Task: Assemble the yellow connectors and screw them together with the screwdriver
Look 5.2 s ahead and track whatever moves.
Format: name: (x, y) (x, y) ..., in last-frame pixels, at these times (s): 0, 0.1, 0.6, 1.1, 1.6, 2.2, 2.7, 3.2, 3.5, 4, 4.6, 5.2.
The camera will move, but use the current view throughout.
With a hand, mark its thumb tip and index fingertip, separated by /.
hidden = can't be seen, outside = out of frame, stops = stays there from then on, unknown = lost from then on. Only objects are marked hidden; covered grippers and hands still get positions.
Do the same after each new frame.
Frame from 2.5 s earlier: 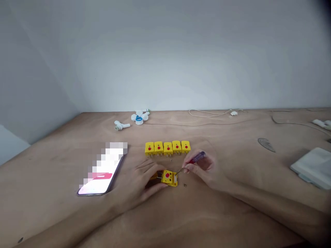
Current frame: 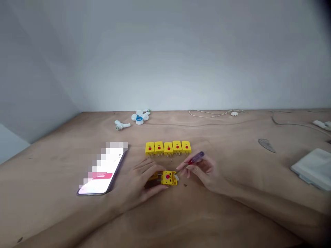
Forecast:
purple-handled screwdriver: (191, 161) (192, 161) (190, 158) (192, 160) (192, 161) (191, 157) (191, 161) (191, 161) (191, 160) (186, 158) (193, 155) (192, 159)
left hand: (166, 185)/(166, 174) (167, 185)/(167, 174) (167, 185)/(166, 173) (167, 185)/(167, 173) (166, 183)/(167, 171) (167, 183)/(167, 171) (166, 181)/(167, 170) (165, 179)/(169, 165) stops
right hand: (189, 166)/(186, 165) (187, 166)/(187, 166) (188, 164)/(185, 156) (186, 163)/(190, 161) (191, 161)/(191, 161) (192, 160)/(188, 156) (188, 164)/(189, 161) (190, 162)/(189, 162) (186, 160)/(189, 161) (191, 158)/(187, 155) (195, 151)/(194, 145) (195, 154)/(192, 151)

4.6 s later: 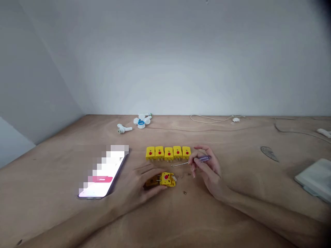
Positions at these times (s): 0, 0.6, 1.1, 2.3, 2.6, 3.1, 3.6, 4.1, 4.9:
right hand: (196, 157)/(196, 152) (196, 160)/(193, 157) (191, 163)/(191, 164) (188, 163)/(191, 164) (188, 161)/(190, 163) (192, 161)/(188, 160) (189, 161)/(190, 161) (192, 159)/(190, 161) (195, 156)/(194, 160)

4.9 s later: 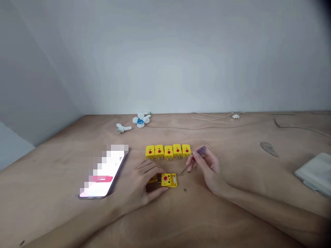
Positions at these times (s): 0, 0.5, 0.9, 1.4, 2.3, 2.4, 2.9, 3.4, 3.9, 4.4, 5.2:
purple-handled screwdriver: (193, 160) (193, 155) (197, 156) (200, 157) (207, 153) (205, 155) (201, 157) (201, 156) (201, 158) (200, 158) (202, 155)
left hand: (166, 186)/(166, 176) (166, 190)/(167, 179) (165, 188)/(168, 178) (158, 188)/(169, 177) (160, 185)/(167, 176) (160, 185)/(167, 176) (164, 185)/(167, 175) (164, 184)/(167, 175) (165, 186)/(165, 178) (166, 195)/(175, 174) (167, 199)/(178, 182)
right hand: (194, 153)/(193, 157) (195, 149)/(193, 156) (198, 148)/(197, 154) (200, 147)/(199, 152) (206, 144)/(205, 149) (205, 146)/(204, 153) (201, 147)/(201, 157) (203, 146)/(203, 155) (202, 148)/(201, 157) (201, 149)/(200, 158) (203, 145)/(202, 154)

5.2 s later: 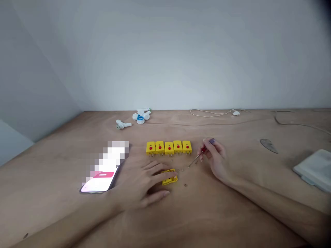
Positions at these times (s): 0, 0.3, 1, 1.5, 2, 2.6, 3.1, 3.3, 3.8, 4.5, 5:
purple-handled screwdriver: (202, 152) (202, 152) (193, 158) (193, 158) (195, 157) (194, 157) (193, 158) (192, 158) (192, 158) (193, 157) (195, 157)
tiny metal screw: (189, 166) (188, 167) (175, 174) (176, 176) (178, 176) (179, 177) (176, 175) (176, 175) (175, 175) (175, 173) hidden
left hand: (167, 193)/(179, 177) (167, 191)/(176, 167) (167, 188)/(166, 175) (167, 185)/(167, 175) (166, 190)/(175, 174) (167, 193)/(178, 176) (168, 188)/(170, 173) (167, 186)/(170, 174) stops
right hand: (204, 141)/(203, 150) (204, 141)/(203, 150) (195, 149)/(193, 157) (195, 149)/(193, 158) stops

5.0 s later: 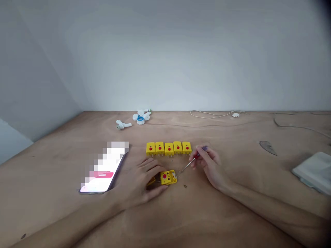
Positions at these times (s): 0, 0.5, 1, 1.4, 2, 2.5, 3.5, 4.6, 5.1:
right hand: (197, 148)/(194, 157) (195, 150)/(192, 160) (196, 149)/(193, 159) (197, 149)/(193, 159) (197, 152)/(193, 161) (195, 154)/(191, 161) (191, 159)/(189, 156) (191, 161)/(187, 158) (186, 164)/(188, 161)

